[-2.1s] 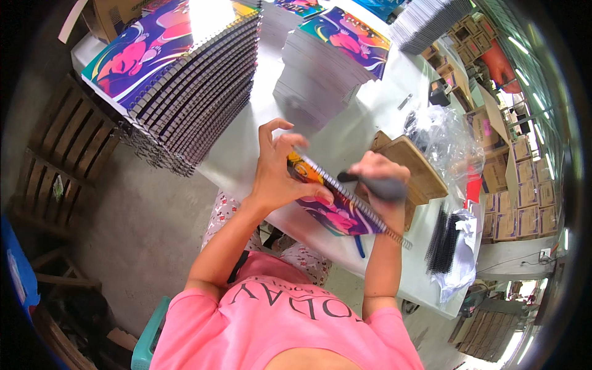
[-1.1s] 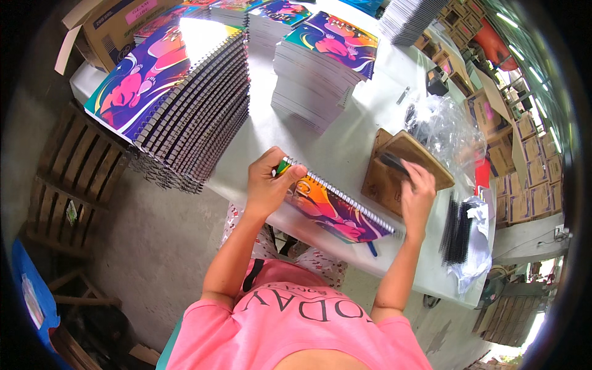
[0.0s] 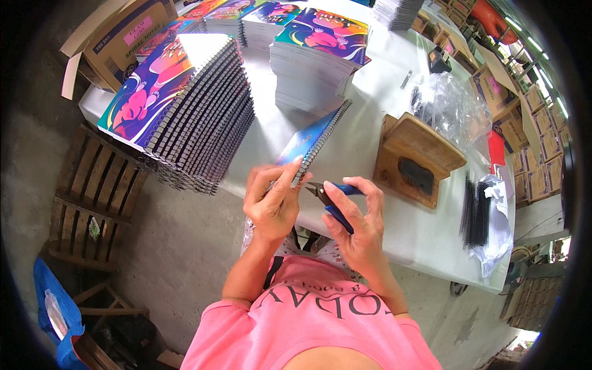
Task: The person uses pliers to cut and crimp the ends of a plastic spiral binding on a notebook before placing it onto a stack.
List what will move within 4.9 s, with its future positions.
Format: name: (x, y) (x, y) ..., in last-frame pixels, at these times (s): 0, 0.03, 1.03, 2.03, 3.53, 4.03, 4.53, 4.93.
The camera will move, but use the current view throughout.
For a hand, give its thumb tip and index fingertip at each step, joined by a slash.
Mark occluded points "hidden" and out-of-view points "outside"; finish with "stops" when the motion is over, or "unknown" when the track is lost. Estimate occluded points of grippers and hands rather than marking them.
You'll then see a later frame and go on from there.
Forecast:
blue-handled pliers: (330, 199) (330, 197) (380, 214) hidden (384, 215) stops
Glam Girl notebook: (310, 143) (310, 143) (348, 172) (167, 86) (159, 80) stops
Glam Girl notebook: (324, 34) (324, 34) (324, 34) (324, 34) (354, 43) (393, 35) (320, 186) (321, 191)
black spiral coil: (323, 142) (323, 141) (347, 144) (124, 77) (121, 83) (121, 83) hidden hidden
left hand: (301, 176)/(298, 158) (300, 177)/(298, 159) (261, 175)/(257, 155) (94, 120)/(110, 102) (334, 94)/(326, 52) (331, 88)/(290, 38) (292, 190)/(271, 165) (302, 196)/(272, 166)
right hand: (322, 219)/(327, 187) (321, 217)/(325, 186) (381, 205)/(403, 179) (212, 32)/(224, 15) (376, 51)/(378, 54) (427, 52)/(428, 33) (343, 197)/(362, 172) (340, 211)/(359, 191)

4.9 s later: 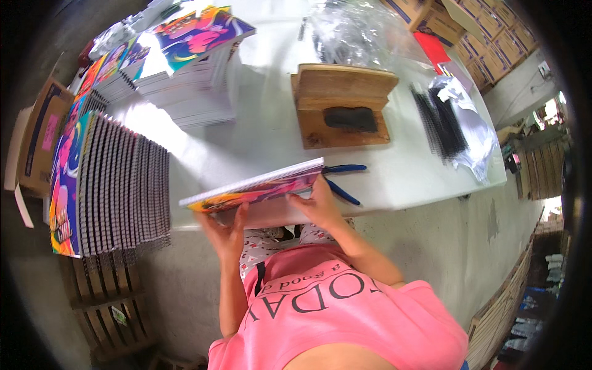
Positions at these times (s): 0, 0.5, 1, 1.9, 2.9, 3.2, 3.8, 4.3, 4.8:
black rubber pad: (351, 118) (351, 118) (351, 118) (351, 118) (346, 120) (344, 120) (350, 197) (324, 183) (298, 163)
Glam Girl notebook: (255, 191) (251, 184) (248, 188) (247, 188) (243, 187) (243, 191) (238, 194) (229, 201) (224, 194)
black spiral coil: hidden hidden (423, 116) (339, 162) (353, 194) (356, 197) (323, 199) (346, 201) (333, 190)
left hand: (240, 204)/(197, 194) (275, 188)/(274, 179) (277, 185)/(279, 170) (299, 182)/(284, 159) (306, 194)/(282, 173) (305, 199)/(282, 182) (303, 197)/(276, 195) (307, 198)/(267, 177) (306, 195)/(264, 167)
right hand: (288, 196)/(297, 167) (417, 105)/(428, 95) (417, 102)/(417, 95) (340, 166)/(332, 156) (357, 132)/(347, 115) (358, 126)/(345, 115) (332, 179)/(316, 178) (327, 169)/(314, 169) (319, 164)/(292, 158)

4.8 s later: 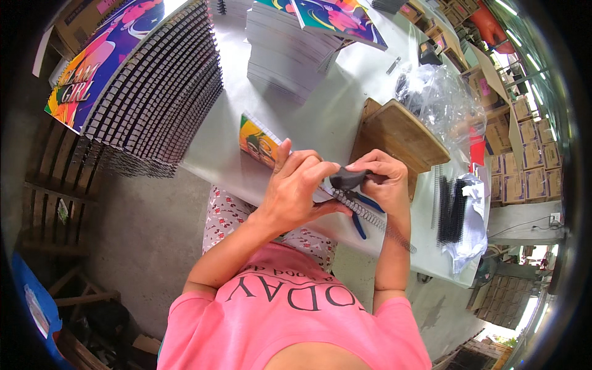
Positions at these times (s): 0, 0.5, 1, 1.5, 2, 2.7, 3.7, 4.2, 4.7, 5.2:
blue-handled pliers: (359, 209) (359, 209) (359, 209) (359, 209) (359, 209) (359, 209) (307, 197) (289, 212) (344, 193) (344, 197)
black rubber pad: (352, 178) (373, 160) (370, 187) (323, 189) (305, 130) (382, 166) (391, 174) stops
Glam Girl notebook: (287, 165) (315, 173) (310, 172) (301, 164) (318, 178) (316, 180) (269, 130) (284, 129) (318, 147) (207, 14)
black spiral coil: (372, 217) (377, 200) (362, 193) (355, 194) (334, 173) (320, 173) (291, 130) (303, 126) (319, 118) outside
left hand: (344, 209)/(336, 165) (329, 183)/(300, 147) (321, 181)/(290, 148) (311, 165)/(274, 127) (312, 164)/(266, 113) (273, 141)/(265, 140) (267, 161)/(260, 145) (261, 167)/(267, 145) (228, 146)/(216, 123) unknown
right hand: (366, 189)/(354, 171) (364, 170)/(356, 154) (350, 167)/(340, 154) (338, 157)/(320, 144) (327, 139)/(312, 120) (397, 182)/(394, 165) (302, 219)/(313, 184) (295, 220)/(286, 190) (333, 202)/(357, 178) (413, 15)/outside

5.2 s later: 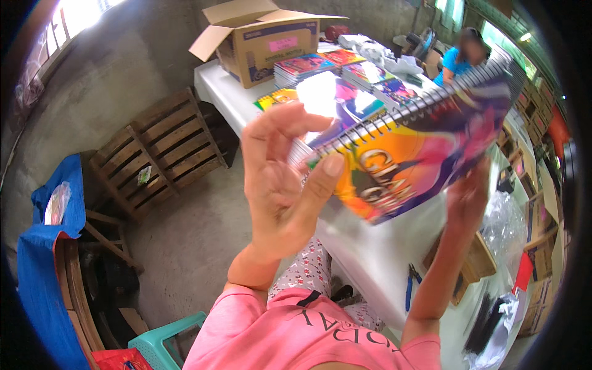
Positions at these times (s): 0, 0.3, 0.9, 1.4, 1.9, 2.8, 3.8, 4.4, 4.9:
Glam Girl notebook: (416, 148) (416, 107) (331, 108) (321, 107) stops
Glam Girl notebook: (449, 142) (449, 142) (449, 142) (449, 142) (449, 142) (379, 245) (382, 246) (387, 243) (393, 248)
black spiral coil: (407, 111) (380, 124) (357, 138) (349, 134) (349, 134) hidden hidden hidden hidden
black spiral coil: hidden hidden hidden hidden hidden (490, 300) (433, 290) (433, 287) (428, 303)
left hand: (323, 153)/(284, 107) (275, 106)/(252, 87) (283, 106)/(275, 92) (249, 112)/(244, 94) (309, 152)/(304, 123) (393, 261)/(393, 252) (409, 279)/(412, 266) (420, 282)/(431, 253) (404, 277)/(408, 252)
right hand: (488, 160)/(484, 137) (405, 58)/(399, 43) (394, 83)/(381, 80) (402, 100)/(415, 88) (474, 168)/(467, 176) (448, 296)/(457, 284) (428, 293)/(435, 278) (421, 285)/(437, 264) (454, 287)/(459, 271)

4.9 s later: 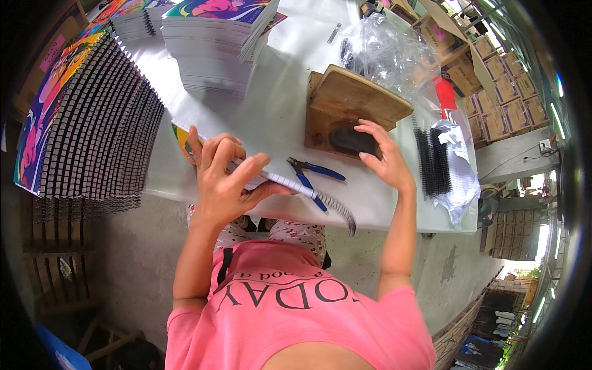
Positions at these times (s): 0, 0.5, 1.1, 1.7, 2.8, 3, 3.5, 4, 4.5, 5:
blue-handled pliers: (310, 176) (310, 176) (310, 176) (310, 176) (310, 176) (310, 176) (310, 176) (307, 178) (217, 188) (280, 174)
black rubber pad: (352, 142) (379, 168) (302, 162) (281, 156) (208, 168) (182, 174) (307, 111) (336, 145) stops
Glam Girl notebook: (242, 166) (240, 170) (230, 164) (231, 169) (259, 176) (262, 174) (262, 171) (194, 127) (208, 125) (213, 136)
black spiral coil: (337, 206) (336, 200) (343, 204) (324, 195) (260, 170) (256, 170) (252, 158) (176, 130) (197, 127) (173, 115)
left hand: (282, 190)/(262, 162) (296, 186)/(261, 180) (300, 189)/(265, 169) (290, 191)/(256, 130) (254, 167)/(196, 125) (254, 165)/(193, 126) (212, 150)/(200, 152) (194, 167)/(175, 152) (200, 171)/(191, 150) (168, 159)/(133, 146)
right hand: (364, 152)/(359, 131) (351, 179)/(348, 158) (316, 165)/(309, 155) (300, 151)/(281, 144) (258, 141)/(235, 136) (245, 141)/(220, 134) (349, 125)/(338, 105) (307, 188)/(320, 162) (231, 208)/(215, 180) (276, 186)/(274, 160)

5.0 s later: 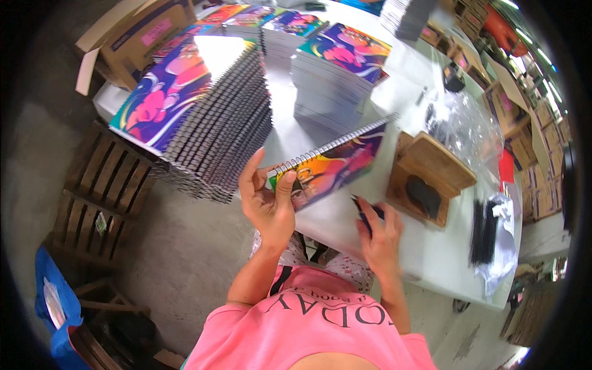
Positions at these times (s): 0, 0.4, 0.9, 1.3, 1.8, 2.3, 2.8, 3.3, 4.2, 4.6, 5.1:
blue-handled pliers: (366, 214) (383, 217) stops
Glam Girl notebook: (330, 166) (345, 196) (176, 79) (190, 82) (179, 83) stops
Glam Girl notebook: (347, 51) (347, 51) (347, 51) (347, 51) (353, 48) (359, 58) (372, 57) (369, 43) (410, 53) (333, 223) (335, 222)
black spiral coil: (333, 144) (315, 189) (103, 72) (127, 77) (116, 80) hidden hidden hidden hidden hidden hidden
left hand: (290, 172)/(261, 150) (276, 203)/(235, 186) (114, 96)/(110, 91) (114, 102)/(136, 99) (83, 281)/(56, 249) (327, 107)/(308, 68) (329, 105)/(336, 67) (336, 103)/(334, 62) (346, 104)/(338, 44) (304, 209)/(286, 173) (330, 218)/(302, 178)
right hand: (358, 223)/(363, 201) (407, 186)/(422, 152) (215, 42)/(231, 6) (231, 33)/(249, 23) (338, 80)/(341, 54) (389, 62)/(391, 41) (397, 71)/(400, 74) (394, 53)/(403, 50) (439, 67)/(447, 60) (373, 239)/(381, 222) (359, 243)/(366, 234)

